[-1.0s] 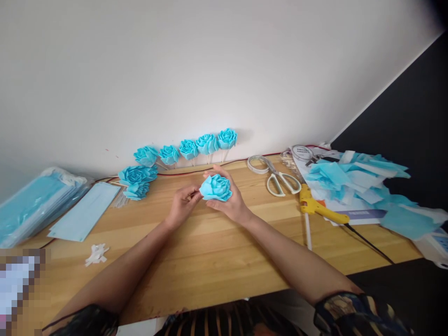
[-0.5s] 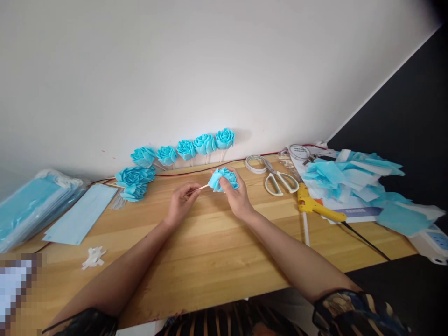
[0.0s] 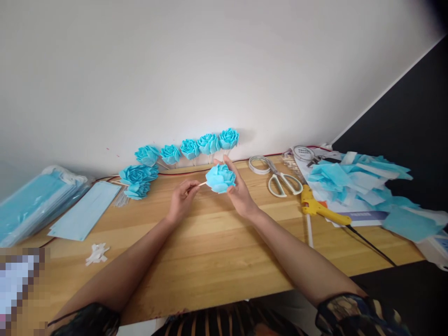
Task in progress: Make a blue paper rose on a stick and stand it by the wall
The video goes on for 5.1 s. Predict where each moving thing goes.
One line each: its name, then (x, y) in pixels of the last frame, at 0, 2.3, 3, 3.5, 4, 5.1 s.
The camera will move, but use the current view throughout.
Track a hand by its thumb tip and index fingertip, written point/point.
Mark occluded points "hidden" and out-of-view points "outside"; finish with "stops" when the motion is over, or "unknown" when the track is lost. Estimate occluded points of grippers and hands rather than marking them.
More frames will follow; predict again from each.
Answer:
blue paper rose on a stick: (221, 178) (213, 195) (203, 193) (212, 196) (220, 181) (218, 176)
left hand: (201, 186)/(200, 187) (213, 197)/(204, 204) (203, 194)/(202, 197) (202, 190)/(208, 190) (203, 188)/(205, 187) (201, 186)/(202, 187)
right hand: (229, 187)/(219, 157) (211, 195)/(212, 198) (217, 190)/(215, 163) (202, 215)/(216, 170) (212, 191)/(225, 157) (230, 171)/(230, 172)

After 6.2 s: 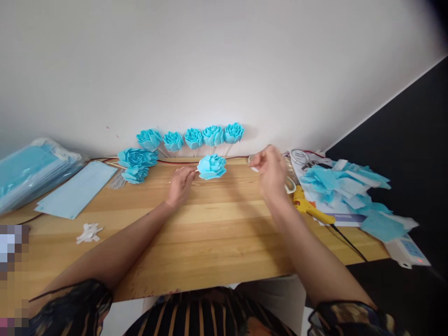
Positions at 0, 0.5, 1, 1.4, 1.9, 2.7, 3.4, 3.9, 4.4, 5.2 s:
blue paper rose on a stick: (211, 167) (219, 176) (216, 174) (213, 177) (210, 184) (207, 185) (204, 175) (208, 177) (207, 178) (204, 173)
left hand: (195, 171)/(198, 176) (201, 177)/(203, 183) (201, 179)/(202, 185) (199, 180)/(204, 184) (203, 179)/(203, 183) (206, 181)/(206, 181) (198, 174)/(201, 175) (199, 176)/(203, 178) (198, 177)/(201, 175) (193, 174)/(198, 173)

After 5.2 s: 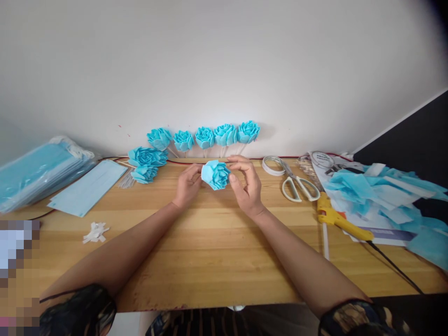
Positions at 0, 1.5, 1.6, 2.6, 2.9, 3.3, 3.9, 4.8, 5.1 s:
blue paper rose on a stick: (215, 175) (214, 182) (216, 185) (219, 183) (219, 180) (217, 176) (221, 174) (227, 170) (226, 168)
right hand: (232, 175)/(229, 171) (208, 204)/(222, 154) (206, 207)/(217, 159) (207, 194)/(216, 170) (209, 195)/(219, 166) (211, 192)/(221, 163) (213, 190)/(224, 155) (220, 178)/(230, 160) (218, 181)/(233, 150)

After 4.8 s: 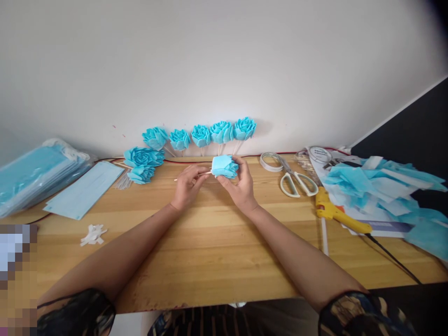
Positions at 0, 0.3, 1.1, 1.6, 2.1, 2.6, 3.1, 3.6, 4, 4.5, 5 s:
blue paper rose on a stick: (224, 167) (223, 166) (222, 169) (221, 169) (221, 167) (220, 169) (219, 166) (219, 167) (210, 153) (224, 167) (219, 165)
left hand: (209, 174)/(210, 174) (206, 173)/(208, 175) (206, 172)/(210, 175) (207, 173)/(207, 177) (205, 172)/(207, 176) (205, 174)/(207, 175) (204, 172)/(206, 175) (204, 171)/(205, 179) (201, 162)/(204, 171) (213, 178)/(220, 179) (214, 178)/(219, 184)
right hand: (217, 176)/(227, 157) (215, 178)/(230, 147) (213, 183)/(232, 145) (215, 178)/(232, 147) (215, 179)/(232, 146) (216, 178)/(232, 147) (217, 178)/(233, 147) (220, 177)/(225, 153) (222, 172)/(212, 167) (210, 186)/(207, 190) (209, 186)/(208, 190)

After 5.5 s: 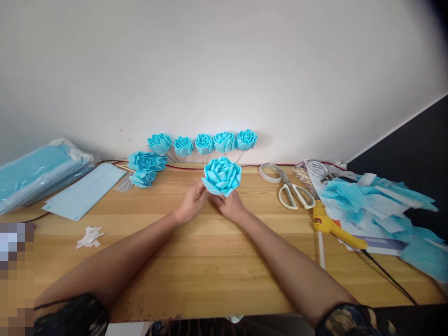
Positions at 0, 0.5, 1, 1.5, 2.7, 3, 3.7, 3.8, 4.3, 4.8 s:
blue paper rose on a stick: (222, 175) (222, 176) (206, 167) (204, 174) (203, 168) (206, 173) (207, 180) stops
left hand: (215, 187)/(219, 192) (215, 187)/(220, 192) (200, 173)/(203, 178) (189, 169)/(196, 171) (194, 165)/(197, 169) (196, 167)/(200, 169) (201, 172)/(206, 171) stops
right hand: (208, 194)/(207, 196) (208, 194)/(207, 196) (213, 188)/(207, 183) (215, 182)/(211, 181) (201, 188)/(216, 156) (199, 189)/(216, 157) (201, 188)/(203, 169) (200, 188)/(203, 170) (199, 192)/(206, 164) (199, 192)/(208, 162)

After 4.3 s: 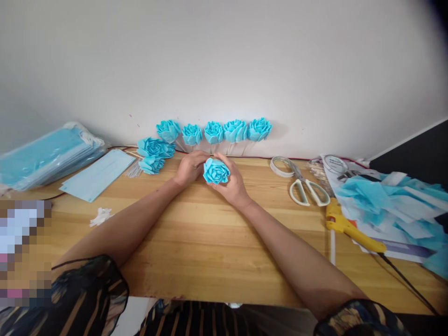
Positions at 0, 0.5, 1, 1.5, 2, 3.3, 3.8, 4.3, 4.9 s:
right hand: (206, 181)/(215, 153) (206, 181)/(218, 151) (209, 178)/(213, 162) (210, 178)/(213, 163) (207, 181)/(217, 154) (209, 179)/(218, 160) (206, 184)/(224, 149) (209, 179)/(216, 158) (208, 182)/(220, 153)

